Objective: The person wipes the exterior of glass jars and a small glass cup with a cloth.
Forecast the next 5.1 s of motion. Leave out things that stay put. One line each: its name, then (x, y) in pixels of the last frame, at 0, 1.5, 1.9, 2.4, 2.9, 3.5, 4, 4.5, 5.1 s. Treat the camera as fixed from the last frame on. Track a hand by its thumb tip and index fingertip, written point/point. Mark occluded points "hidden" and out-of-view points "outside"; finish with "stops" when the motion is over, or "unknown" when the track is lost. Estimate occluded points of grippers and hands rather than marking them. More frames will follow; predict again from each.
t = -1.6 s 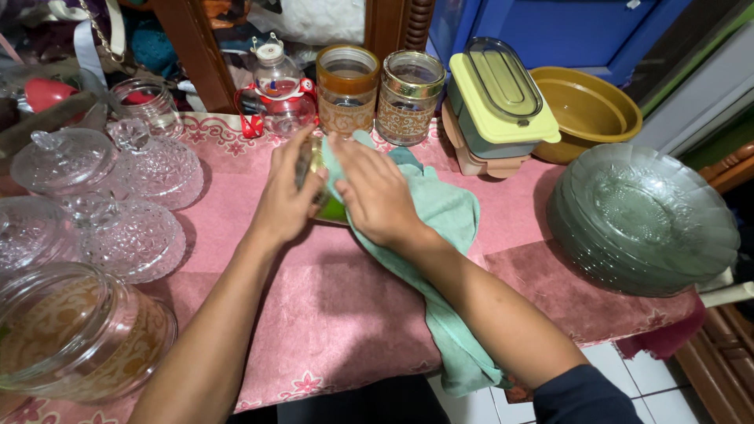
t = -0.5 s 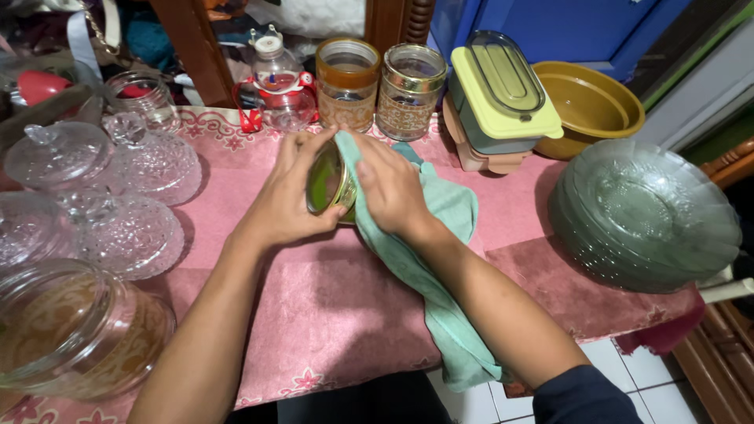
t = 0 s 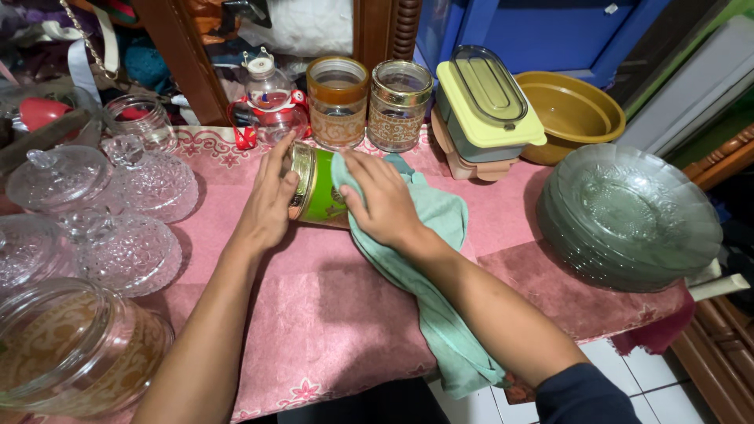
green glass jar with gold rim: (323, 186) (343, 189) (309, 183) (345, 195) (307, 189) (337, 200) (320, 204) (344, 193) (353, 195)
large mint green cloth: (422, 265) (421, 277) (423, 243) (422, 278) (431, 238) (423, 278) (434, 235) (426, 277) (428, 282)
left hand: (296, 174)/(292, 131) (345, 206)/(323, 135) (290, 164)/(268, 143) (339, 223)/(332, 149) (291, 176)/(292, 137) (317, 194)/(319, 145) (310, 172)/(306, 141) (334, 196)/(322, 139) (349, 210)/(339, 150)
right hand: (347, 187)/(347, 155) (373, 153)/(362, 156) (328, 200)/(327, 154) (370, 151)/(365, 162) (317, 208)/(312, 161) (358, 164)/(352, 174) (330, 198)/(327, 152) (373, 160)/(372, 166) (373, 147)/(365, 161)

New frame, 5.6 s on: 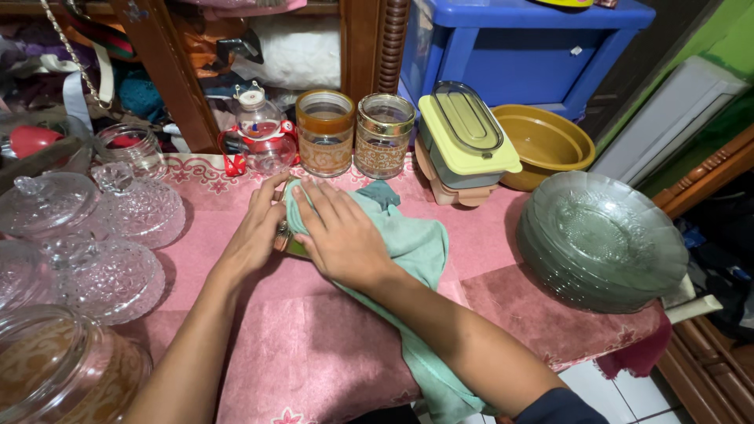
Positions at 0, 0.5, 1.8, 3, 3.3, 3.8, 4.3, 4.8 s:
green glass jar with gold rim: (292, 231) (341, 219) (327, 225) (320, 227) (300, 236) (343, 237) (293, 230) (322, 222)
large mint green cloth: (418, 265) (410, 304) (406, 297) (412, 315) (423, 262) (417, 309) (415, 261) (416, 307)
left hand: (288, 201)/(289, 171) (339, 231)/(324, 171) (322, 244)/(312, 183) (291, 210)/(295, 166) (293, 204)/(291, 167) (334, 262)/(348, 205) (290, 198)/(288, 172) (299, 218)/(296, 174)
right hand: (300, 239)/(298, 189) (365, 176)/(359, 194) (350, 189)/(346, 189) (343, 200)/(349, 201) (312, 237)/(309, 194) (360, 192)/(346, 207) (306, 240)/(299, 200) (369, 181)/(356, 182)

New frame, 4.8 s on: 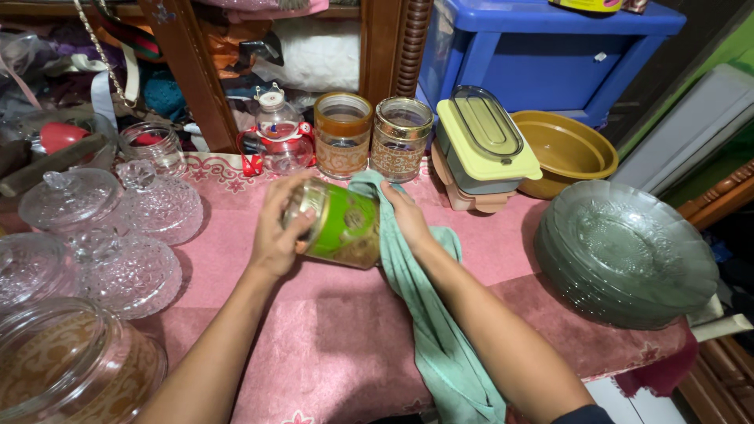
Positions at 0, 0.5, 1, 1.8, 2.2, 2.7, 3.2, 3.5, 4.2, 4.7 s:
green glass jar with gold rim: (337, 224) (327, 209) (313, 214) (325, 218) (285, 196) (194, 90) (216, 131) (218, 139) (212, 144) (211, 146)
large mint green cloth: (429, 312) (428, 314) (426, 313) (433, 330) (446, 330) (441, 313) (423, 293) (420, 289) (422, 296) (412, 296)
left hand: (316, 220)/(314, 176) (316, 210)/(297, 169) (286, 197)/(278, 165) (332, 244)/(311, 175) (281, 226)/(265, 131) (214, 90)/(170, 6) (236, 133)/(184, 67) (236, 140)/(181, 82) (228, 144)/(176, 91) (154, 98)/(165, 101)
right hand: (384, 185)/(370, 185) (376, 194)/(365, 207) (375, 188)/(381, 211) (369, 220)/(365, 209) (369, 230)/(365, 216) (368, 233)/(370, 222) (363, 228)/(361, 216) (361, 228)/(359, 216) (360, 231)/(359, 219) (357, 234)/(355, 221)

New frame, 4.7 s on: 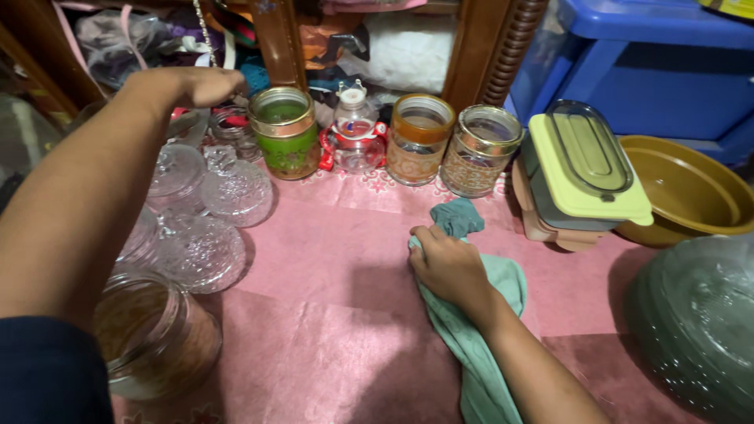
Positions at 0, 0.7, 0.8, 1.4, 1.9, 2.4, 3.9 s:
large mint green cloth: (469, 344) (479, 344) (479, 345) (480, 352) (516, 399) (539, 408) (533, 321)
small dark teal cloth: (457, 218) (457, 218) (457, 218) (457, 218) (457, 218) (457, 218) (389, 227)
small clear glass jar: (237, 132) (241, 134) (243, 134) (209, 74) (300, 139) (409, 232) (377, 211)
left hand: (246, 85)/(255, 87) (236, 157)/(228, 153) (235, 154)/(230, 150) (210, 101)/(207, 99) (303, 115)/(315, 111) (409, 208)/(412, 209) (378, 206)/(385, 212)
right hand: (415, 250)/(415, 236) (414, 251)/(417, 235) (414, 251)/(417, 235) (415, 253)/(419, 242) (420, 267)/(423, 247) (502, 266)/(505, 252) (405, 228)/(407, 205)

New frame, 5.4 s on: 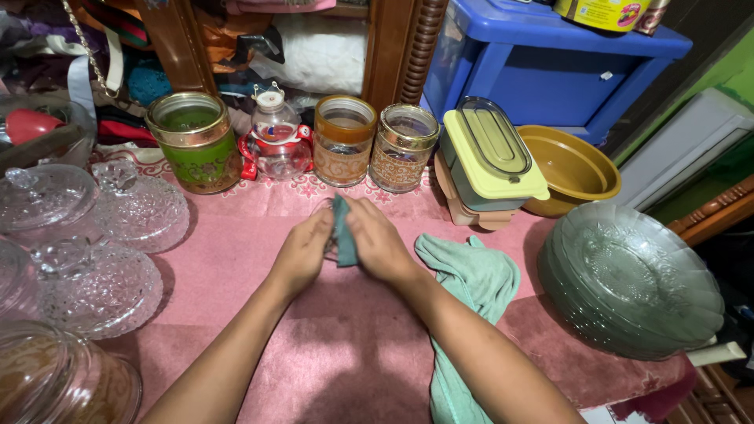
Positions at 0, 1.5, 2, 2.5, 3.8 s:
small dark teal cloth: (344, 232) (327, 211) (328, 215) (346, 235) (338, 235)
left hand: (318, 212)/(341, 222) (316, 221)/(334, 218) (308, 211)/(331, 208) (324, 215)/(337, 228) (314, 205)/(325, 229)
right hand: (347, 221)/(343, 205) (334, 237)/(328, 195) (333, 239)/(318, 206) (355, 214)/(345, 205) (341, 221)/(341, 205)

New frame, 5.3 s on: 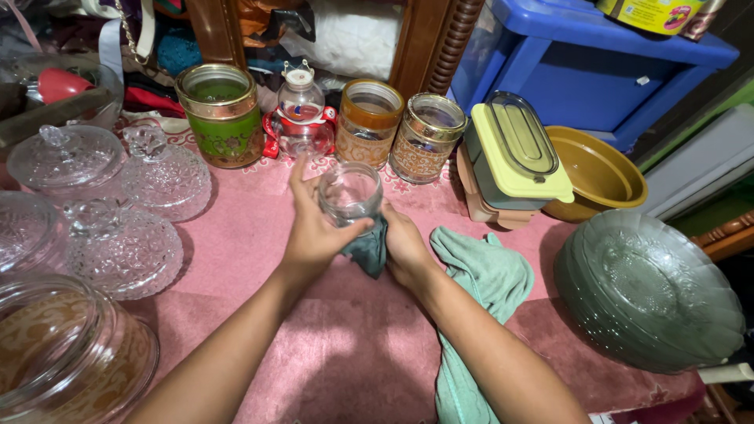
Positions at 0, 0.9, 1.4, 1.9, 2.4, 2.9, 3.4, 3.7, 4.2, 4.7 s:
small dark teal cloth: (369, 246) (362, 211) (380, 212) (374, 211) (382, 204) (382, 209) (374, 210) (375, 209) (379, 211) (400, 208)
small clear glass jar: (350, 197) (355, 219) (365, 211) (365, 204) (376, 200) (370, 207) (364, 205) (365, 206) (357, 207) (336, 189)
left hand: (371, 225)/(309, 150) (369, 237)/(330, 164) (363, 228)/(354, 182) (347, 202)/(351, 191) (337, 192)/(350, 192) (364, 235)/(360, 182) (353, 203)/(352, 187) (366, 221)/(342, 173) (366, 232)/(351, 185) (322, 186)/(316, 177)
right hand: (387, 201)/(361, 206) (369, 204)/(361, 213) (402, 184)/(376, 203) (397, 195)/(368, 204) (408, 191)/(380, 203) (404, 188)/(375, 203) (392, 197)/(369, 207) (396, 194)/(370, 206) (397, 192)/(381, 194) (400, 205)/(413, 190)

